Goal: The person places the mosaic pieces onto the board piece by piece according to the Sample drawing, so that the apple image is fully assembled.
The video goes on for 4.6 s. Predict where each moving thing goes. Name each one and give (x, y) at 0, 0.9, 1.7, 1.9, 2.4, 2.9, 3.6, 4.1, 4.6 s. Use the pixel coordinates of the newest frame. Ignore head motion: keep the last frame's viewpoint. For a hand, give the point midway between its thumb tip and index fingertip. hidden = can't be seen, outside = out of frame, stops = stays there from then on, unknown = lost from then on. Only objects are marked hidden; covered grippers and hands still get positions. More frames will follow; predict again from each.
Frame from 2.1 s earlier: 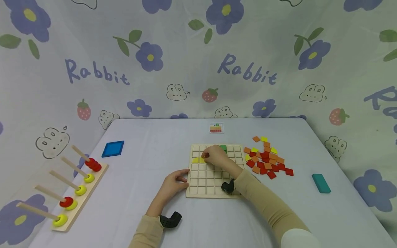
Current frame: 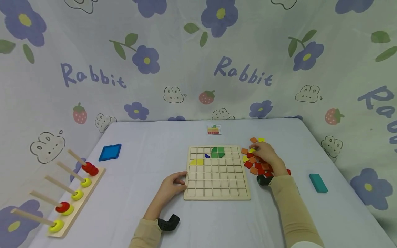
yellow square tile: (252, 150) (232, 149) (208, 159) stops
right hand: (249, 151) (230, 150) (203, 158) (202, 159) (202, 161) (202, 159) (227, 147) (255, 141) (271, 148)

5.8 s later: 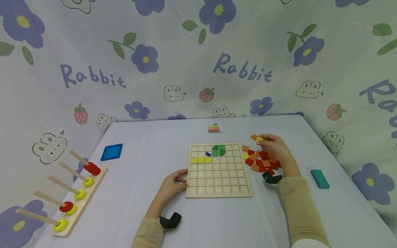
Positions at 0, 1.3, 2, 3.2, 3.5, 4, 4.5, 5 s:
yellow square tile: (259, 140) (216, 159) stops
yellow square tile: (262, 137) (262, 137) (262, 137) (262, 137) (262, 137) (262, 137) (263, 137) (250, 136)
right hand: (256, 139) (212, 158) (213, 161) (251, 137) (262, 131) (262, 133) (260, 135) (248, 133)

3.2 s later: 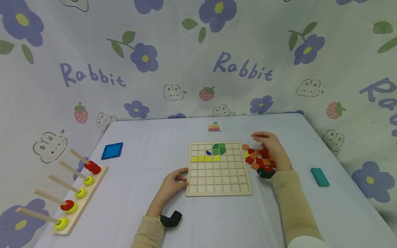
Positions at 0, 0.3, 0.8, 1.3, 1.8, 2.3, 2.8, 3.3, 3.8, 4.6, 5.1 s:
yellow square tile: (262, 136) (262, 136) (262, 136) (263, 136) (250, 135) (227, 153) (223, 157) stops
right hand: (251, 136) (262, 130) (262, 132) (261, 134) (249, 132) (223, 149) (219, 155) (223, 150) (242, 147) (241, 156) (244, 154)

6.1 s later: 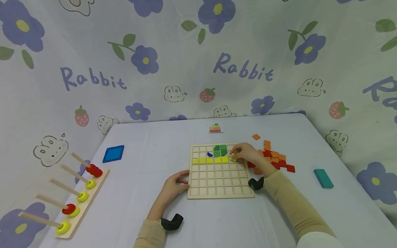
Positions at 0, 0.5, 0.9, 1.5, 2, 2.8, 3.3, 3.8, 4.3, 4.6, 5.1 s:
orange square tile: (256, 137) (256, 137) (256, 137) hidden hidden (255, 137) (254, 135) (241, 145) (234, 165) stops
right hand: (228, 157) (226, 158) (228, 157) (241, 144) (251, 132) (252, 135) (250, 134) (237, 145) (230, 166) (230, 169) (231, 163)

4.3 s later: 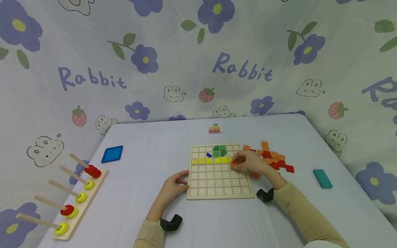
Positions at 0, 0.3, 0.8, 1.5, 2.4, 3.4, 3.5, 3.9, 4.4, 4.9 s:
orange square tile: (266, 154) (266, 154) (266, 154) (266, 154) (265, 154) (242, 156) (236, 158) (231, 165) (226, 165) (235, 172)
right hand: (230, 166) (229, 169) (230, 163) (265, 144) (261, 161) (236, 157) (231, 158) (226, 163) (223, 164) (231, 171)

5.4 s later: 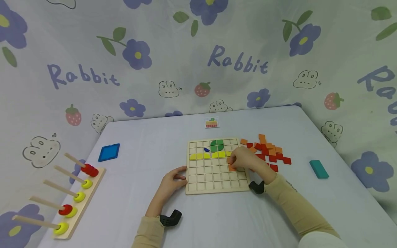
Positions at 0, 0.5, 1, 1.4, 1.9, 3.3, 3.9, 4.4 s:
orange square tile: hidden hidden (270, 146) (270, 146) (269, 145) (224, 154) (223, 161) (222, 161)
right hand: (228, 168) (241, 147) (268, 135) (269, 139) (264, 145) (219, 154) (220, 160) (223, 157)

